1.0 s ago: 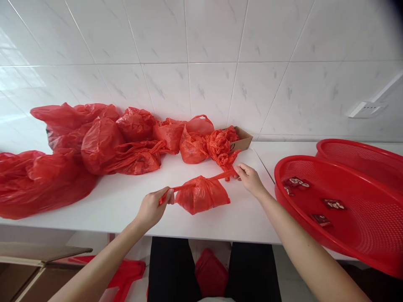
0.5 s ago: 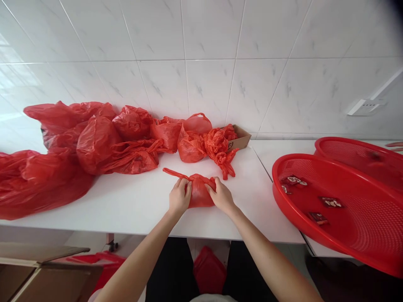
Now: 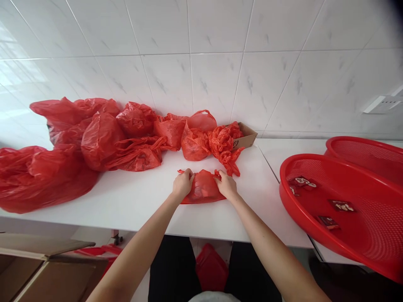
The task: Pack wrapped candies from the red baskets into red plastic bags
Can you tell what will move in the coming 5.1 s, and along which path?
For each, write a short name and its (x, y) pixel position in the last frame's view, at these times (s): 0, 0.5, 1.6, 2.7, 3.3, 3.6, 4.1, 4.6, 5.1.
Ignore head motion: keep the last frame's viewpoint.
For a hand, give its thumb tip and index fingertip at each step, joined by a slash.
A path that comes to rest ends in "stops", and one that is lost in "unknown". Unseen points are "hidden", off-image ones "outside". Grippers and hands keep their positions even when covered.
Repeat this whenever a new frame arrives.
small filled red plastic bag: (203, 187) (203, 189) (205, 195) (203, 194) (197, 197) (145, 177) (133, 172) stops
bunch of crumpled empty red plastic bags: (224, 145) (224, 145) (224, 145) (224, 145) (224, 145) (224, 145) (224, 145) (226, 165) (233, 171)
left hand: (195, 176)/(192, 176) (194, 182)/(191, 178) (197, 185)/(199, 177) (174, 173)/(177, 170) (199, 183)/(197, 184) (157, 167)/(154, 170) (186, 189)/(190, 185) (217, 185)/(219, 173) (228, 191)/(235, 172)
right hand: (215, 177)/(215, 177) (214, 179)/(216, 177) (214, 185)/(216, 182) (235, 168)/(232, 177) (237, 169)/(235, 174) (233, 171)/(232, 175) (236, 168)/(236, 169) (222, 196)/(222, 200) (221, 213)/(224, 217)

